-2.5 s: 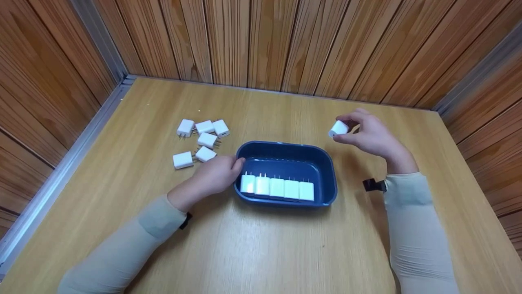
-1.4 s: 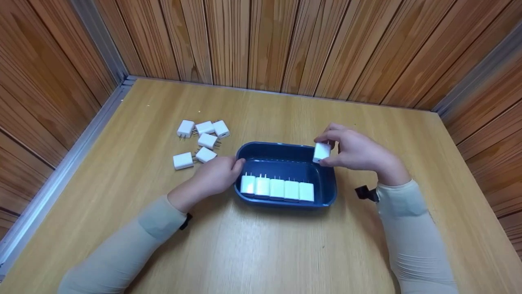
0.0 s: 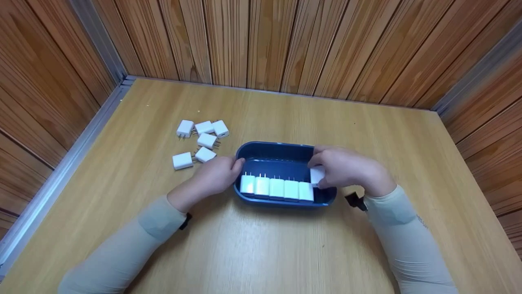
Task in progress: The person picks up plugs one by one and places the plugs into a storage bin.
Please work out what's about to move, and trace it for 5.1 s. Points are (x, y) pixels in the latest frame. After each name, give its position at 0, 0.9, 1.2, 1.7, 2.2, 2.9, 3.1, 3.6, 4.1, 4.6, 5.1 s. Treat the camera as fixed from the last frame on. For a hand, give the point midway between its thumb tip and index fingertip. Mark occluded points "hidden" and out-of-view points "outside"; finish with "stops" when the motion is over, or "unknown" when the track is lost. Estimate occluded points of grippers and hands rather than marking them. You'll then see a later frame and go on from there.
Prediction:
white USB charger plug: (317, 176) (316, 185) (316, 188) (316, 191) (317, 191) stops
right hand: (317, 178) (321, 188) (323, 189) (316, 190) (314, 189) (314, 156) (321, 141) (320, 134) (314, 142) (312, 147) (311, 149)

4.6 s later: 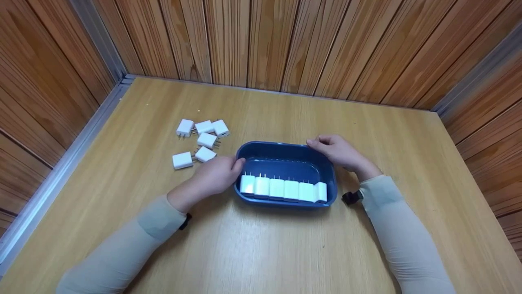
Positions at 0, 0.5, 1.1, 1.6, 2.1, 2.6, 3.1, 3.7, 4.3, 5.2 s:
white USB charger plug: (182, 160) (182, 160) (182, 160) (182, 160) (182, 160) (190, 161) (189, 161) (188, 158) (193, 148) (202, 131)
left hand: (247, 165) (246, 169) (235, 154) (207, 141) (194, 149) (192, 156) (191, 161) (189, 159) (186, 153) (207, 134)

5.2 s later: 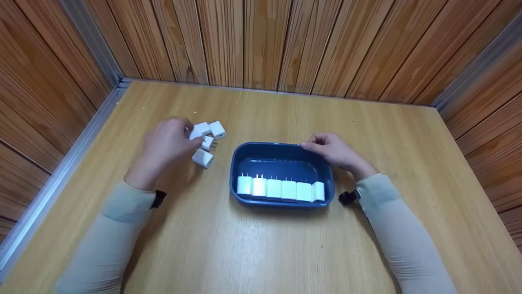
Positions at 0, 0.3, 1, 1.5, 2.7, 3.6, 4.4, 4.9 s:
white USB charger plug: (195, 133) (213, 131) (240, 139) (249, 152) (251, 163) (252, 167) (252, 169) (250, 165)
left hand: (203, 136) (218, 133) (248, 141) (258, 155) (258, 164) (256, 167) (256, 168) (260, 161)

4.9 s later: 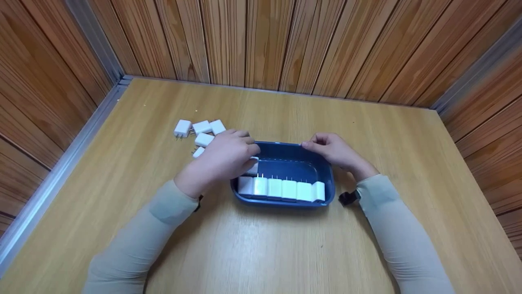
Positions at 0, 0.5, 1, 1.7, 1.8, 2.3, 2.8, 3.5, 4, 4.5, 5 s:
white USB charger plug: (199, 153) (199, 153) (199, 153) (199, 153) (199, 153) (210, 158) (210, 158) (212, 156) (217, 149) (230, 135) (245, 138)
left hand: (261, 160) (243, 132) (225, 134) (215, 155) (216, 155) (217, 157) (218, 157) (220, 157) (223, 150) (233, 137) (250, 134)

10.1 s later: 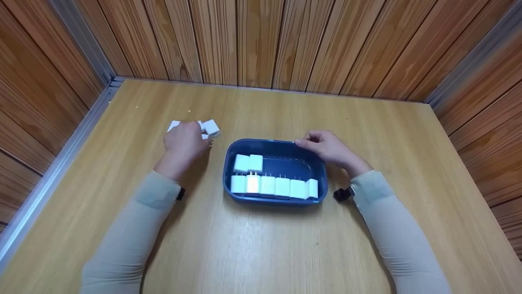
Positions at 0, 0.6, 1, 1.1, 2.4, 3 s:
white USB charger plug: (205, 137) (205, 137) (205, 137) (205, 137) (204, 130) (209, 125)
left hand: (210, 139) (211, 140) (211, 139) (210, 139) (209, 135) (214, 128)

